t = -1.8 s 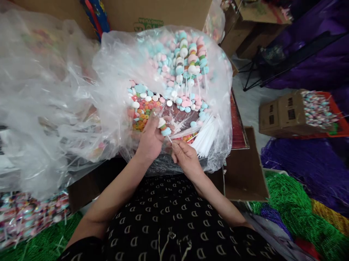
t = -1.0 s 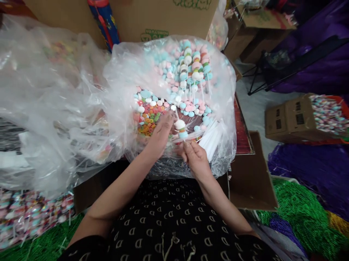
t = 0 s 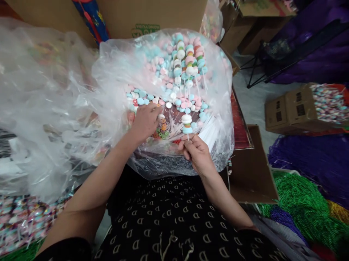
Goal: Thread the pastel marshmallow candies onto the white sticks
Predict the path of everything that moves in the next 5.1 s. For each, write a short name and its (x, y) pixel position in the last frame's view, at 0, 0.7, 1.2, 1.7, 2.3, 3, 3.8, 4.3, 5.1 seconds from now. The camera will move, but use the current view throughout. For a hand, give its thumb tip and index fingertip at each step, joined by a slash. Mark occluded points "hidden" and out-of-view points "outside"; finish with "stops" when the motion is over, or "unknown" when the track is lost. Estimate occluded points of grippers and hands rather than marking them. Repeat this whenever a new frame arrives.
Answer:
candy skewer with blue and white marshmallows: (187, 125) (178, 132) (171, 136) (172, 136) (172, 135) (170, 137) (171, 135) (182, 116) (167, 105)
orange gummy candy: hidden hidden hidden hidden hidden (164, 121) (167, 126) (178, 104) (160, 96)
left hand: (158, 118)/(162, 113) (165, 118)/(164, 121) (160, 116)/(160, 115) (166, 128)/(170, 127) (163, 127)/(164, 124) (160, 116)/(158, 117) (166, 122)/(165, 123) (159, 113)/(160, 112) (155, 116)/(157, 113)
right hand: (182, 139)/(183, 139) (178, 141)/(174, 146) (172, 144)/(170, 152) (173, 144)/(171, 151) (174, 143)/(171, 151) (172, 147)/(169, 154) (173, 145)/(169, 152) (180, 126)/(182, 135) (165, 115)/(168, 116)

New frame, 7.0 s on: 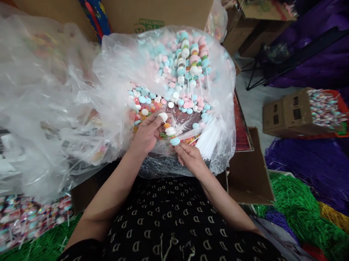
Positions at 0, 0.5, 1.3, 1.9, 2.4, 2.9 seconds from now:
candy skewer with blue and white marshmallows: (172, 136) (175, 138) (170, 135) (169, 131) (167, 132) (178, 74)
orange gummy candy: (167, 125) (169, 128) (168, 126) (165, 121) (170, 91) (175, 60)
white marshmallow: (163, 117) (165, 121) (166, 121) (164, 115) (164, 116) (173, 49)
left hand: (164, 115)/(164, 112) (165, 123)/(166, 115) (164, 125)/(168, 119) (165, 101)/(167, 107) (164, 105)/(163, 118) (147, 102)/(145, 95)
right hand: (174, 144)/(171, 153) (176, 146)/(172, 155) (169, 142)/(169, 154) (170, 141)/(172, 154) (167, 140)/(167, 150) (178, 100)/(175, 112)

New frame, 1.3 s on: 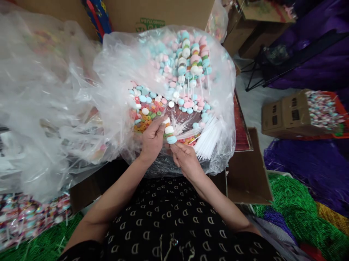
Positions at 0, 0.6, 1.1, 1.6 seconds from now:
candy skewer with blue and white marshmallows: (170, 134) (169, 131) (167, 131) (179, 74)
orange gummy candy: (168, 125) (166, 120) (171, 90) (176, 59)
white marshmallow: (166, 120) (165, 115) (164, 116) (175, 52)
left hand: (164, 124)/(169, 118) (166, 100)/(168, 106) (165, 104)/(164, 117) (148, 101)/(146, 94)
right hand: (169, 141)/(169, 153) (170, 140)/(172, 153) (167, 139)/(168, 149) (179, 99)/(175, 112)

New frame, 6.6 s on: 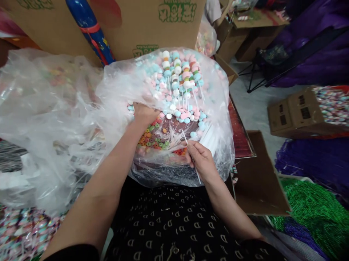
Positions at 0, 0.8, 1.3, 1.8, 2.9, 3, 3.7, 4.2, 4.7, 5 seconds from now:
white stick: (191, 155) (180, 125) (184, 124) (187, 129) (179, 134) (178, 136) (177, 150) (179, 154) (182, 157) (179, 159)
pink marshmallow: hidden (166, 122) (162, 125) (164, 129) hidden hidden hidden hidden hidden (163, 128)
blue marshmallow: hidden hidden hidden (173, 132) (169, 138) (167, 137) (160, 129) (162, 130) (167, 132) (164, 131)
left hand: (159, 107)/(155, 109) (162, 123)/(166, 122) (161, 124)/(161, 124) (162, 124)/(165, 127) (168, 142)/(173, 135) (169, 141)/(171, 133) (165, 131)/(162, 125) (163, 131)/(163, 124) (165, 137)/(168, 129) (162, 133)/(164, 128)
right hand: (186, 143)/(180, 146) (178, 127)/(176, 126) (180, 124)/(178, 126) (174, 131)/(175, 134) (169, 138)/(173, 139) (168, 138)/(173, 139) (170, 144)/(162, 145) (168, 144)/(163, 148) (169, 145)/(163, 150) (166, 143)/(160, 148)

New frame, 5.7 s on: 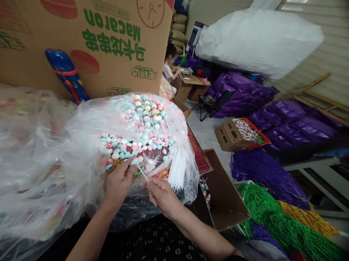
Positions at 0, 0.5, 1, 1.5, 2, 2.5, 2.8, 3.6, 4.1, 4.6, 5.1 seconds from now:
white stick: (147, 180) (148, 177) (162, 163) (153, 180) (158, 177) (157, 176) (152, 178) (149, 177) (149, 177) (148, 179) (148, 176)
pink marshmallow: hidden hidden (161, 162) (153, 178) (158, 176) (157, 175) (152, 177) (150, 177) (149, 178) (147, 179) (147, 176)
blue marshmallow: (134, 162) (148, 164) (162, 166) (154, 182) (159, 179) (158, 178) (154, 181) (151, 179) (150, 181) (149, 182) (149, 179)
left hand: (134, 164)/(136, 159) (144, 171)/(149, 164) (128, 166)/(132, 166) (132, 175)/(132, 178) (141, 171)/(140, 172) (139, 176)/(142, 179) (139, 166)/(137, 166) (137, 161)/(133, 161) (137, 162)/(136, 162) (137, 166)/(140, 164) (136, 160)/(134, 162)
right hand: (145, 180)/(139, 188) (143, 172)/(146, 185) (162, 169)/(161, 177) (154, 185)/(153, 193) (159, 182)/(156, 190) (158, 181)/(155, 190) (154, 183)/(150, 194) (150, 183)/(147, 194) (150, 184)/(149, 196) (149, 187)/(152, 198) (150, 185)/(144, 193)

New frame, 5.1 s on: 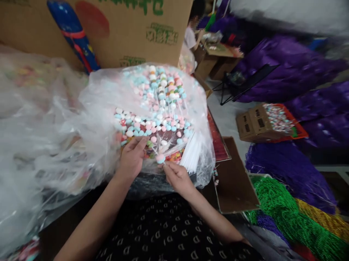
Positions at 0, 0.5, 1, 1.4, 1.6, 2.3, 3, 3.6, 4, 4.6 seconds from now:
white stick: (160, 157) (161, 160) (171, 139) (163, 139) (166, 138) (166, 140) (167, 141) (163, 159) (165, 159) (163, 158)
pink marshmallow: (160, 157) (161, 159) (171, 138) (161, 139) (165, 137) (166, 138) (167, 138) (164, 159) (166, 159) (163, 157)
blue marshmallow: (161, 160) (162, 163) (172, 141) (164, 140) (167, 139) (167, 141) (167, 142) (165, 162) (168, 161) (164, 160)
green gummy candy: (149, 144) (155, 149) (168, 135) (158, 137) (161, 134) (164, 134) (165, 135) (161, 155) (163, 155) (160, 153)
pinkish-white marshmallow: hidden hidden hidden (153, 140) (153, 141) (159, 144) (159, 146) (151, 140) (153, 143) (154, 142)
left hand: (149, 140)/(147, 142) (156, 147)/(156, 148) (153, 142)/(155, 139) (152, 141)/(154, 139) (154, 141)/(154, 139) (160, 147)/(159, 143) (161, 149)/(160, 145) (152, 140)/(150, 138) (155, 144)/(152, 139) (154, 146)/(154, 140)
right hand: (162, 166)/(156, 173) (162, 166)/(158, 173) (170, 145)/(172, 152) (164, 146)/(162, 146) (165, 144)/(165, 147) (161, 146)/(165, 148) (160, 148)/(163, 149) (164, 166)/(161, 172) (167, 166)/(164, 173) (162, 165)/(158, 170)

